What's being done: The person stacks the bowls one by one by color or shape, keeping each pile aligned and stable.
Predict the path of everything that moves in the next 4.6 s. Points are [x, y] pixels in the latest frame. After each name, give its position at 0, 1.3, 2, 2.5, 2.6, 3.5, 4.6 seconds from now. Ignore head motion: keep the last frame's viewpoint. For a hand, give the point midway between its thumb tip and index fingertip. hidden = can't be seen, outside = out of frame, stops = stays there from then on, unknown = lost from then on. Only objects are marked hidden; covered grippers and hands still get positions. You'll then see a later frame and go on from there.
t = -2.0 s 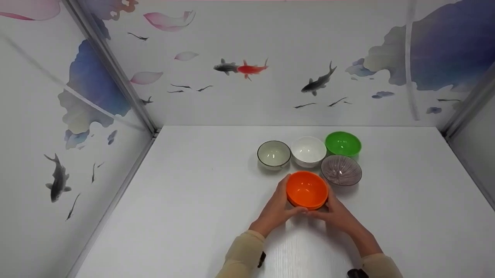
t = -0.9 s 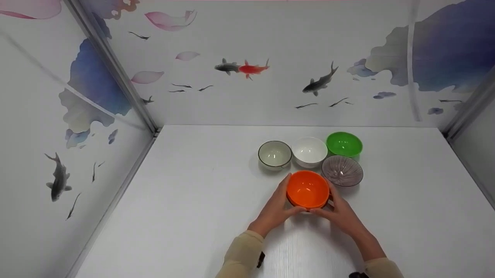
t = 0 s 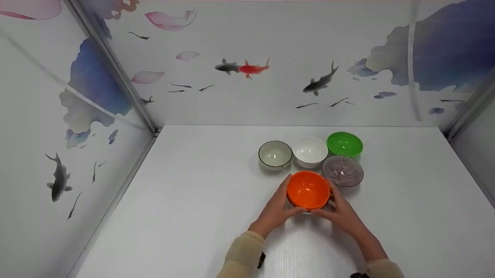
right hand: [321, 194] [339, 176] [347, 168] [348, 168] stops

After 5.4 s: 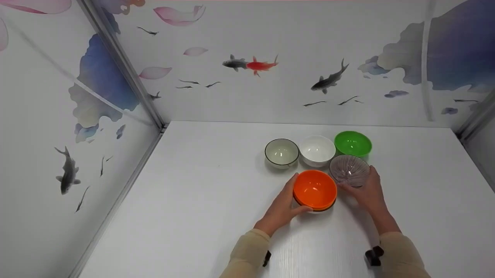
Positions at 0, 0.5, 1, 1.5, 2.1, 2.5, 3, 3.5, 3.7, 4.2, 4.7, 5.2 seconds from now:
purple ribbed glass bowl: [350, 171] [349, 171] [347, 172] [351, 166] [351, 162] [345, 165] [337, 169] [330, 173] [327, 175] [322, 180] [317, 184] [316, 185]
right hand: [354, 174] [357, 174] [352, 175] [355, 169] [357, 165] [351, 168] [343, 171] [336, 176] [333, 178] [329, 181] [325, 185] [323, 186]

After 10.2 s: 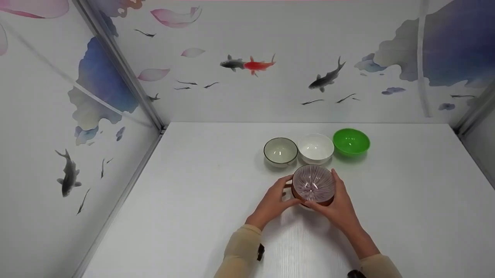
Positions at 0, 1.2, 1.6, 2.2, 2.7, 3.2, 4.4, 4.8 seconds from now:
left hand: [301, 187] [289, 184] [287, 181] unknown

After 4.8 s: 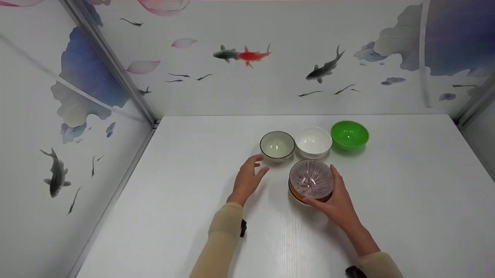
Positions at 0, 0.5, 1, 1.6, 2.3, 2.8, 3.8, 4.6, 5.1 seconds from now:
left hand: [270, 162] [266, 158] [268, 154] [271, 153] [269, 149] [270, 149] [267, 151] [263, 156] [263, 157]

